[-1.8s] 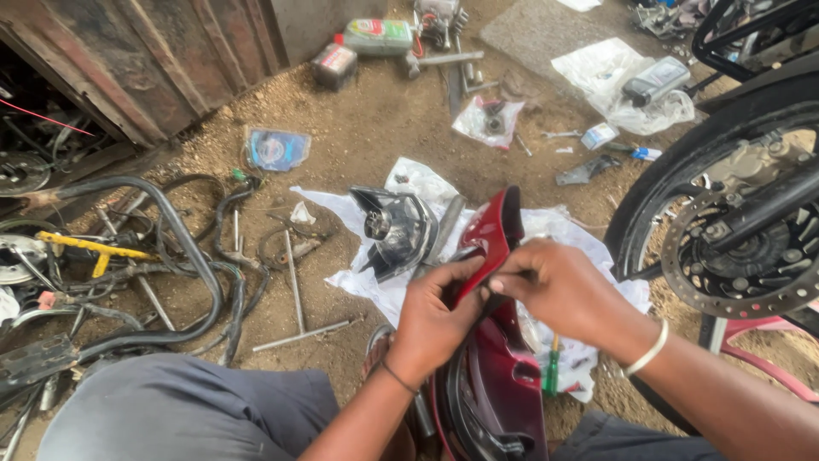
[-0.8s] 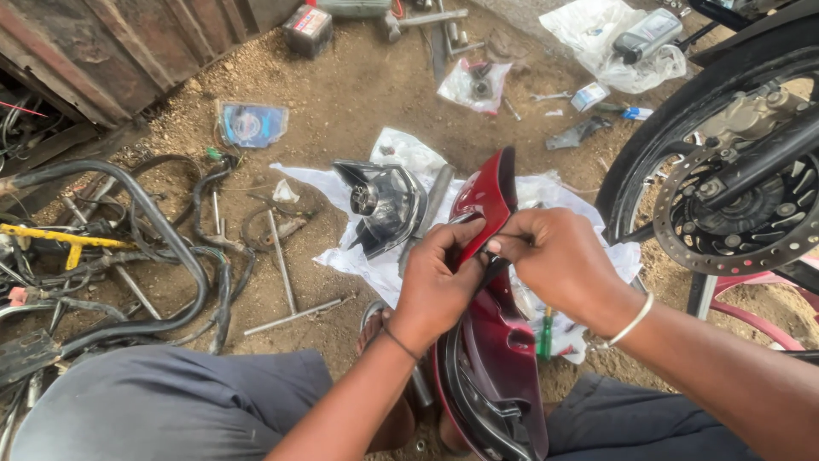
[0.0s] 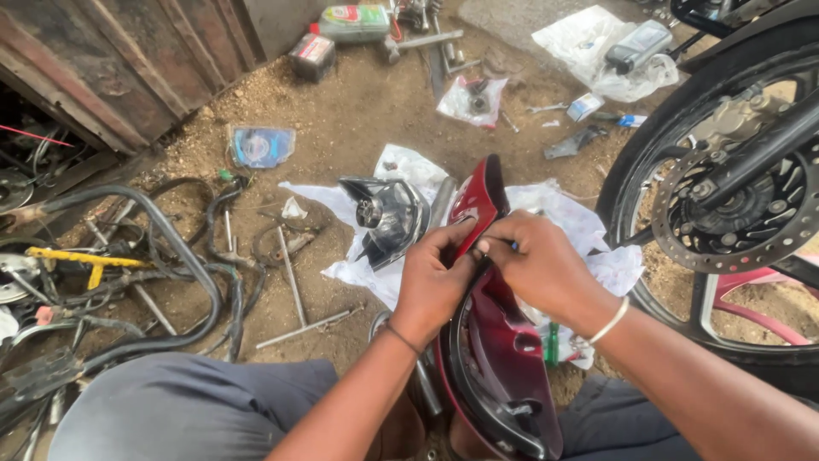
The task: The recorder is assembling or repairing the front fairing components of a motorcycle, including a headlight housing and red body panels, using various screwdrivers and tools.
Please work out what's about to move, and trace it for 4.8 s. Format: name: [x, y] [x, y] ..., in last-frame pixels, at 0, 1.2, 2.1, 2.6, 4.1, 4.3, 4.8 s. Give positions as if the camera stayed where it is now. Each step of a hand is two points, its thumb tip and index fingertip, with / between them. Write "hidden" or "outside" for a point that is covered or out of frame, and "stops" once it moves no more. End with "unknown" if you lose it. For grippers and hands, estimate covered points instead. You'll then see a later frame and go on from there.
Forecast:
red motorcycle headlight fairing: [490, 311] [494, 318] [500, 305] [500, 299] [496, 293] [498, 293] [520, 305]
left hand: [480, 252]/[476, 226] [482, 267]/[481, 220] [493, 258]/[480, 214] [482, 256]/[477, 218] [476, 252]/[482, 213] [476, 238]/[481, 214] [466, 241]/[467, 214]
right hand: [486, 245]/[484, 240] [504, 241]/[501, 244] [501, 236]/[498, 239] [497, 248]/[495, 248] [495, 241]/[495, 234] [492, 242]/[492, 236] [487, 245]/[479, 230]

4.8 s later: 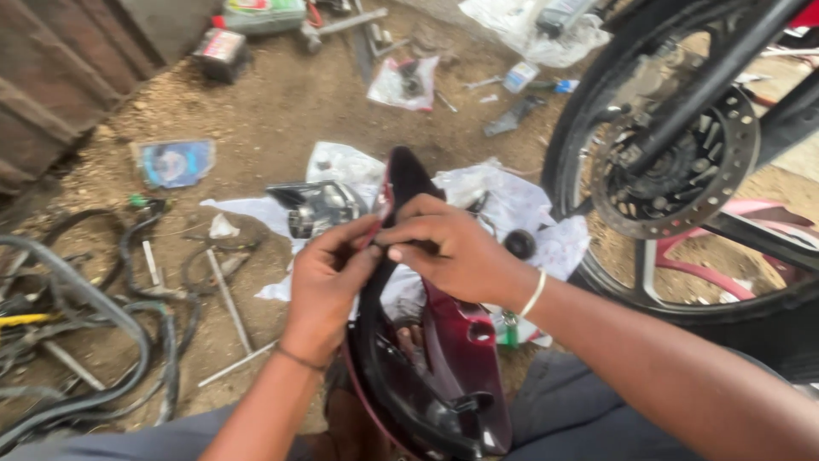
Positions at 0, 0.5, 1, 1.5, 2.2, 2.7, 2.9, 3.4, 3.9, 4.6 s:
red motorcycle headlight fairing: [442, 314] [442, 290] [431, 283] [431, 271] [441, 280] [441, 282] [445, 283] [443, 274] [438, 271] [449, 279]
green-handled screwdriver: [508, 328] [508, 328] [503, 340] [496, 357] [435, 357] [430, 356] [429, 357] [441, 350] [443, 339] [431, 332]
left hand: [378, 252]/[376, 222] [365, 264]/[362, 233] [365, 264]/[359, 233] [361, 263]/[357, 236] [355, 266]/[353, 238] [358, 253]/[356, 244] [362, 253]/[356, 244] [365, 256]/[355, 237] [359, 254]/[352, 233] [360, 263]/[355, 233]
right hand: [394, 256]/[383, 241] [510, 304]/[525, 295] [492, 296]/[502, 288] [472, 333]/[452, 328] [427, 329]/[392, 316] [420, 333]/[392, 310] [420, 332]/[392, 314] [423, 324]/[388, 306] [429, 313]/[400, 317] [416, 337]/[394, 302]

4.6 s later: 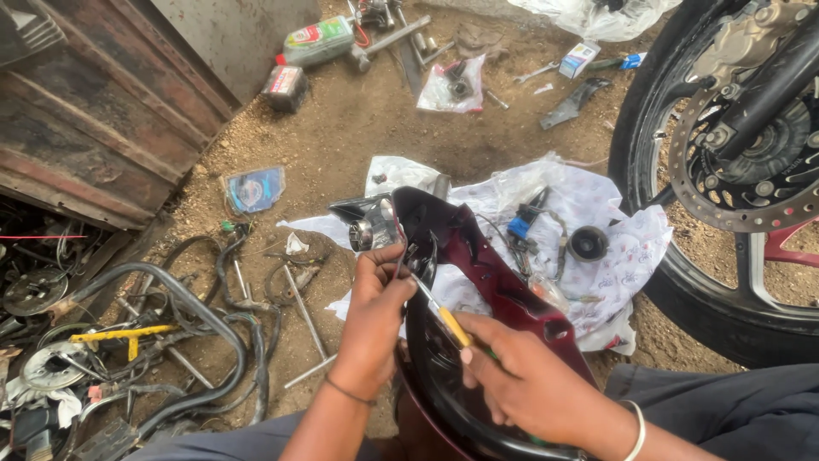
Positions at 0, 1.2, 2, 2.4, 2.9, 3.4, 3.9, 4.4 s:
red motorcycle headlight fairing: [499, 297] [468, 285] [478, 315] [474, 323] [475, 319] [474, 317] [470, 317] [468, 318]
green-handled screwdriver: [484, 352] [492, 357] [501, 300] [482, 287] [476, 280] [485, 285] [496, 281] [513, 318]
left hand: [406, 284]/[401, 253] [414, 309]/[396, 258] [411, 308]/[405, 246] [414, 284]/[417, 244] [396, 255]/[416, 247] [408, 243]/[425, 244] [417, 233]/[434, 225] [425, 230]/[444, 216]
right hand: [464, 361]/[441, 322] [468, 352]/[440, 313] [501, 310]/[490, 296] [462, 303]/[486, 288] [463, 295]/[488, 281] [480, 297]/[502, 286] [479, 296]/[498, 283] [482, 303]/[490, 334]

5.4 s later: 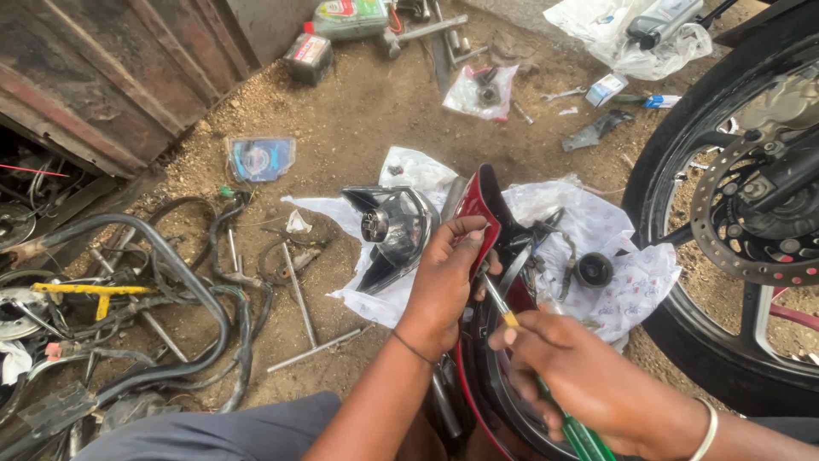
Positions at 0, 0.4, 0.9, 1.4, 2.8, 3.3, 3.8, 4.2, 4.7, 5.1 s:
red motorcycle headlight fairing: [489, 318] [486, 320] [496, 325] [505, 337] [509, 328] [509, 328] [499, 326] [497, 337] [492, 286] [499, 281]
green-handled screwdriver: [535, 369] [537, 372] [555, 370] [544, 341] [497, 247] [483, 251] [532, 299] [543, 357] [528, 366] [522, 373]
left hand: [477, 233]/[483, 224] [475, 233]/[476, 219] [474, 238]/[471, 224] [470, 229]/[485, 227] [460, 237]/[476, 234] [462, 239]/[474, 235] [466, 247]/[470, 223] [508, 317]/[476, 226] [514, 309]/[470, 223] [508, 297]/[469, 224]
right hand: [508, 337]/[499, 348] [504, 332]/[496, 352] [517, 338]/[518, 360] [512, 333]/[517, 329] [483, 276]/[467, 242] [481, 279]/[484, 251] [525, 303]/[516, 307] [508, 317]/[500, 339] [498, 321]/[477, 347] [489, 324]/[474, 353]

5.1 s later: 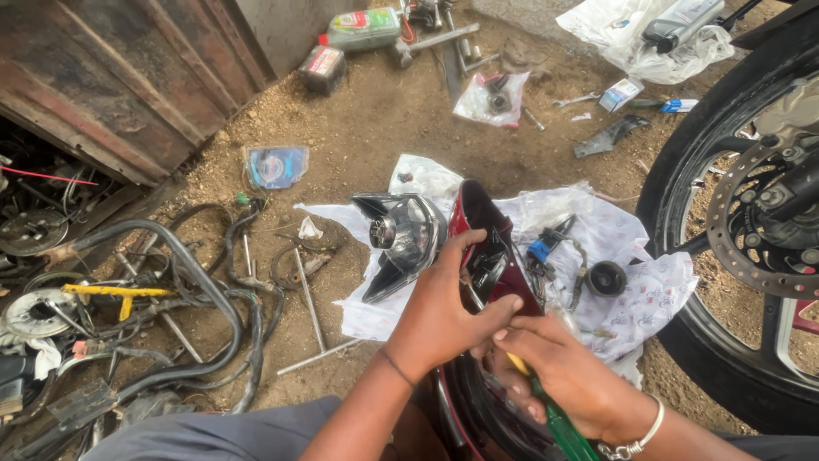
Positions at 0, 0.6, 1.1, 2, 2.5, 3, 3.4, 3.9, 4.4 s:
red motorcycle headlight fairing: [509, 289] [519, 296] [517, 296] [514, 292] [512, 310] [512, 312] [516, 318] [516, 312] [515, 319]
green-handled screwdriver: [534, 384] [548, 417] [558, 413] [547, 386] [543, 400] [520, 401] [478, 359] [527, 395] [514, 406]
left hand: [519, 306]/[480, 232] [498, 297]/[483, 237] [497, 297]/[484, 240] [497, 297]/[481, 240] [439, 284]/[466, 245] [445, 283]/[464, 250] [450, 287]/[466, 252] [451, 308]/[466, 255] [435, 322]/[439, 262]
right hand: [500, 333]/[485, 362] [498, 339]/[491, 362] [499, 334]/[492, 362] [502, 329]/[494, 363] [500, 348]/[485, 379] [491, 350]/[474, 378] [480, 354]/[470, 370] [502, 350]/[486, 374] [484, 356]/[471, 382]

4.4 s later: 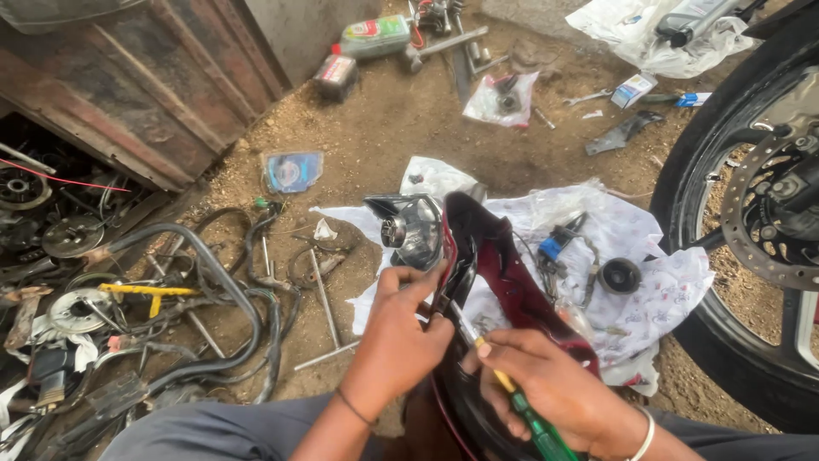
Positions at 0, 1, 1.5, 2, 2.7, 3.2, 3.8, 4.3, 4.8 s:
red motorcycle headlight fairing: [514, 310] [509, 320] [508, 318] [505, 316] [512, 319] [505, 312] [501, 307] [496, 298] [507, 308]
green-handled screwdriver: [514, 394] [460, 376] [474, 380] [472, 408] [483, 405] [497, 404] [499, 381] [504, 385] [504, 399]
left hand: [437, 314]/[441, 257] [419, 336]/[409, 289] [423, 321]/[413, 296] [416, 317]/[408, 296] [429, 336]/[425, 285] [458, 352]/[423, 289] [452, 346]/[416, 293] [444, 344]/[412, 291] [445, 351]/[411, 291]
right hand: [485, 347]/[473, 372] [454, 376]/[453, 394] [456, 368]/[454, 387] [453, 379]/[449, 396] [465, 372]/[449, 391] [466, 366]/[456, 389] [458, 357]/[472, 374] [458, 358]/[453, 380] [456, 366]/[448, 387]

